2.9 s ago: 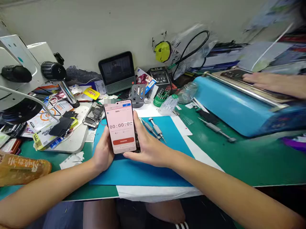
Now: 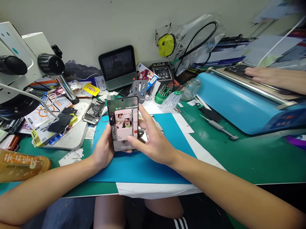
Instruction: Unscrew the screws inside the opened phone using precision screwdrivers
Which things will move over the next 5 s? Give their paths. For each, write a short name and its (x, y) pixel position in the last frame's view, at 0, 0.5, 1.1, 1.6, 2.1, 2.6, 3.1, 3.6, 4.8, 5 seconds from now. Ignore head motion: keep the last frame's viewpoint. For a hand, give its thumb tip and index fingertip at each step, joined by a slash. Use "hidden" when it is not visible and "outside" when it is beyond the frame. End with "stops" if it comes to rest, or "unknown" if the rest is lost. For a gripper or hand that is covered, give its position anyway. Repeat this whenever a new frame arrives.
black smartphone with lit screen: (124, 124) (124, 124) (123, 125) (123, 125) (123, 124) (123, 124) (121, 121) (150, 75) (139, 90) (140, 89)
left hand: (110, 123)/(121, 116) (111, 123)/(123, 116) (110, 124)/(121, 116) (110, 124)/(122, 116) (110, 124)/(122, 116) (110, 124)/(123, 116) (111, 118)/(123, 111) (118, 51)/(138, 56) (124, 80)/(129, 87) unknown
right hand: (128, 137)/(137, 102) (130, 134)/(138, 101) (130, 136)/(137, 102) (132, 136)/(137, 102) (131, 135)/(136, 102) (130, 136)/(136, 102) (127, 133)/(121, 120) (157, 78)/(158, 75) (144, 90)/(143, 78) (148, 92)/(147, 84)

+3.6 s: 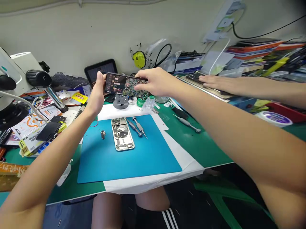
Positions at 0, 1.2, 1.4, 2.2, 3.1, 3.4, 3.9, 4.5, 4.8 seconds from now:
black smartphone with lit screen: (128, 86) (123, 97) stops
light gray precision screwdriver: (140, 127) (140, 127) (140, 127) (134, 122) (133, 119) (145, 125) (141, 124) (135, 124) (135, 124)
dark gray precision screwdriver: (135, 128) (135, 128) (135, 128) (135, 128) (135, 128) (135, 128) (133, 126) (133, 115) (137, 115)
left hand: (98, 70)/(115, 72) (108, 91)/(114, 95) unknown
right hand: (133, 88)/(133, 86) (127, 98)/(124, 88) (128, 99)/(127, 92) (136, 124)/(134, 111) (131, 124)/(128, 113) (140, 118)/(134, 116) (135, 129)/(138, 130) (134, 119)/(131, 115) (134, 118)/(135, 119)

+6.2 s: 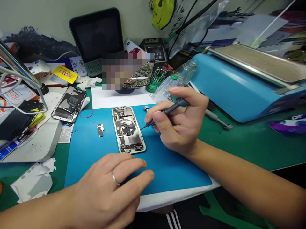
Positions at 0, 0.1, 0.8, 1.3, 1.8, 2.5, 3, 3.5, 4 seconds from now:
left hand: (133, 190)/(153, 175) (138, 199)/(152, 176) (142, 211)/(151, 179) (141, 209)/(151, 179) (141, 210)/(150, 179) (140, 211)/(150, 178) stops
right hand: (153, 116)/(165, 95) (156, 115)/(168, 96) (142, 132)/(137, 121) (137, 134)/(130, 124) (135, 136)/(125, 121) (133, 142)/(124, 126) (134, 136)/(126, 124) stops

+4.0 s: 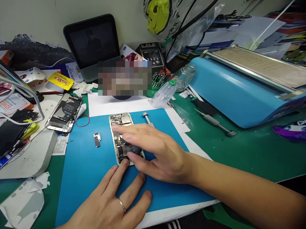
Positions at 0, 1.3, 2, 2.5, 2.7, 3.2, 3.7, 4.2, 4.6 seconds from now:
dark gray precision screwdriver: (131, 148) (133, 147) (134, 147) (136, 144) (134, 145) (127, 149) (133, 146) (128, 150) (127, 149)
right hand: (132, 151)/(121, 143) (133, 150)/(123, 138) (137, 151)/(123, 130) (135, 148)/(130, 123) (132, 153)/(127, 129) (126, 157)/(120, 138) (132, 153)/(128, 134) (127, 159)/(122, 139) (125, 159)/(119, 139)

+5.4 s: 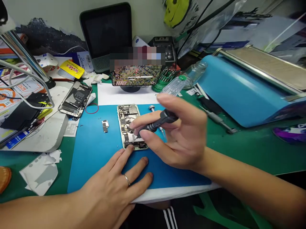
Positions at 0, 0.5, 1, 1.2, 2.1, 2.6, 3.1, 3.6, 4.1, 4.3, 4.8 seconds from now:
dark gray precision screwdriver: (154, 125) (142, 127) (138, 127) (136, 127) (135, 128) (135, 128) (134, 125) (135, 130) stops
right hand: (143, 132)/(160, 97) (136, 135)/(133, 122) (131, 134)/(120, 127) (128, 133)/(118, 127) (130, 135)/(124, 127) (131, 133)/(125, 123) (135, 131)/(127, 116) (133, 135)/(123, 126) (132, 133)/(126, 124) (130, 134)/(124, 127) (130, 136)/(124, 123)

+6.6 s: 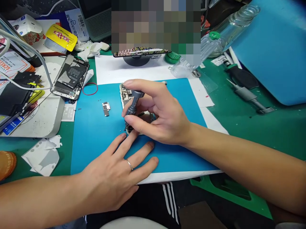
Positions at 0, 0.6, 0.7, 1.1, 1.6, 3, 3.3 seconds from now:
light gray precision screwdriver: (165, 83) hidden hidden hidden hidden (168, 103) (166, 99)
dark gray precision screwdriver: (132, 108) (138, 105) (139, 105) (139, 107) (142, 106) (152, 100) (152, 100)
right hand: (129, 118)/(122, 91) (133, 117)/(130, 86) (134, 116)/(133, 84) (134, 117)/(135, 83) (135, 115)/(137, 80) (160, 85)/(157, 86) (163, 86)/(157, 80)

